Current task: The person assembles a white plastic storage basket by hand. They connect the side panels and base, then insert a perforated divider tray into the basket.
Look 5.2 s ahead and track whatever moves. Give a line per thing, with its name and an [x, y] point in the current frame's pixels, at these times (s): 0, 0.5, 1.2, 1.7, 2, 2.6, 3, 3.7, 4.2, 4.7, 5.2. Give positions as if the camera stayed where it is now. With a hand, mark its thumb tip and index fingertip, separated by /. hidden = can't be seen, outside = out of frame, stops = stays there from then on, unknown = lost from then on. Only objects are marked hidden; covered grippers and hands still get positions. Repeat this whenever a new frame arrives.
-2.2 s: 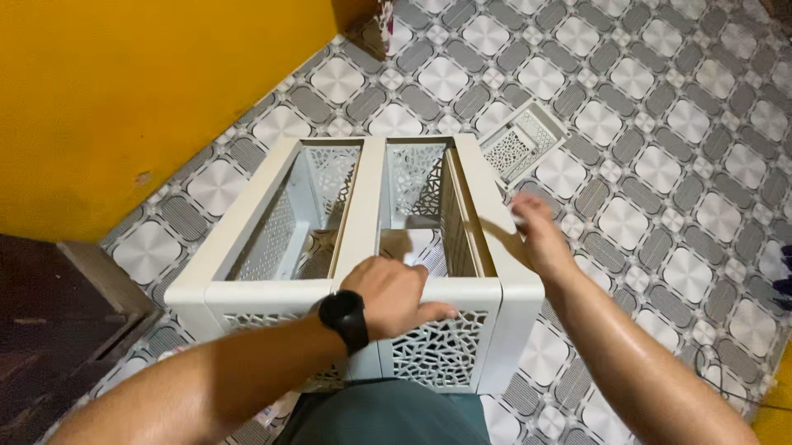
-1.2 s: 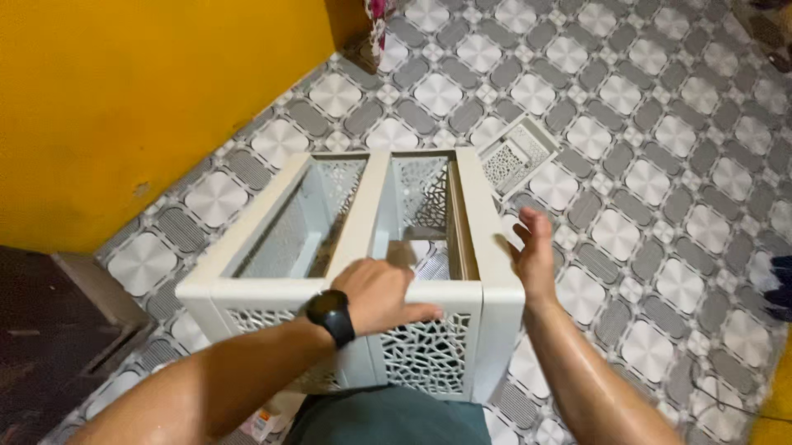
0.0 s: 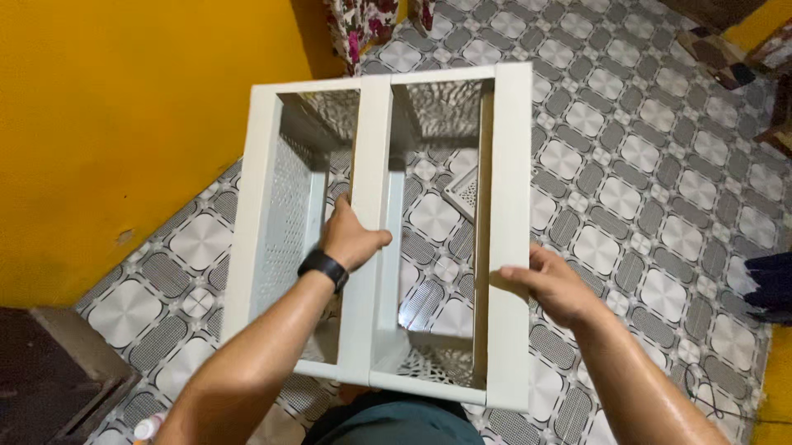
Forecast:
white plastic tiered storage rack: [377, 235] [379, 260] [388, 253] [370, 286] [357, 308] [350, 325] [352, 319] [362, 318] [356, 311] [351, 309] [344, 301]
left hand: [385, 235]/[351, 201] [396, 299]/[351, 258] [365, 162]/[331, 125] [377, 207]/[354, 194] [391, 247]/[366, 222] [405, 304]/[368, 270] [396, 302]/[359, 271] [393, 294]/[357, 271] [398, 305]/[358, 281] [396, 308]/[361, 281] [335, 258]/[302, 251]
right hand: [506, 268]/[498, 244] [521, 137]/[510, 150] [552, 257]/[529, 234] [513, 354]/[502, 311] [521, 341]/[494, 341] [502, 218]/[462, 250] [477, 221]/[476, 214] [529, 348]/[530, 349] [534, 186]/[513, 204] [501, 192]/[481, 214] [504, 260]/[486, 271]

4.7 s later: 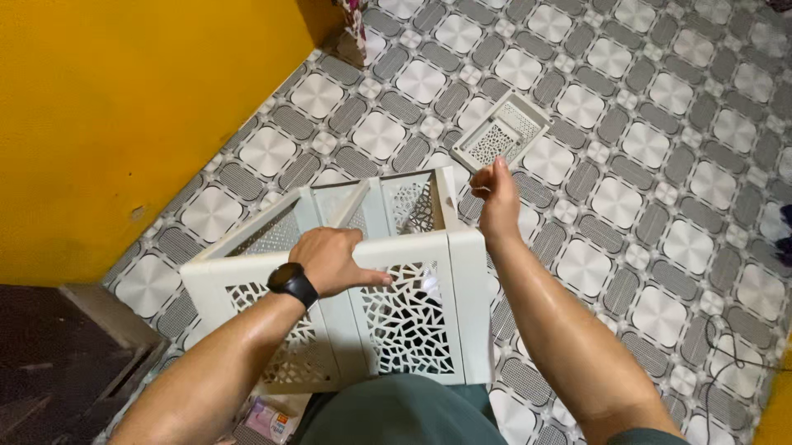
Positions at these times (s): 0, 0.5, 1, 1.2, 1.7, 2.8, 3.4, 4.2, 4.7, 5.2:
white plastic tiered storage rack: [344, 287] [339, 278] [361, 245] [342, 253] [334, 303] [360, 330] [353, 327] [372, 289] [363, 228] [358, 228]
left hand: [390, 285]/[355, 258] [327, 235]/[294, 227] [296, 228]/[273, 231] [276, 242]/[262, 249] [270, 311]/[269, 320] [401, 188]/[370, 185] [416, 190]/[379, 188] [311, 305]/[326, 301] [339, 295]/[321, 284] [343, 310]/[326, 292]
right hand: [505, 157]/[483, 182] [507, 232]/[489, 242] [501, 191]/[446, 189] [475, 166]/[414, 177] [393, 278]/[388, 265] [415, 325]/[420, 325] [413, 321]/[416, 318] [460, 326]/[460, 323] [518, 282]/[529, 256] [515, 154]/[510, 156]

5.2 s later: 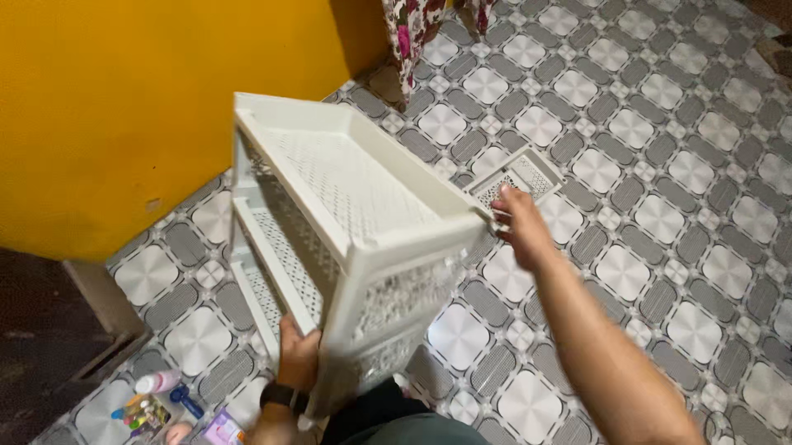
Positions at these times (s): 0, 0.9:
white plastic tiered storage rack: [346, 247] [389, 160]
left hand: [318, 326]/[306, 306] [326, 202]/[320, 203]
right hand: [501, 193]/[499, 196] [465, 206]/[459, 199]

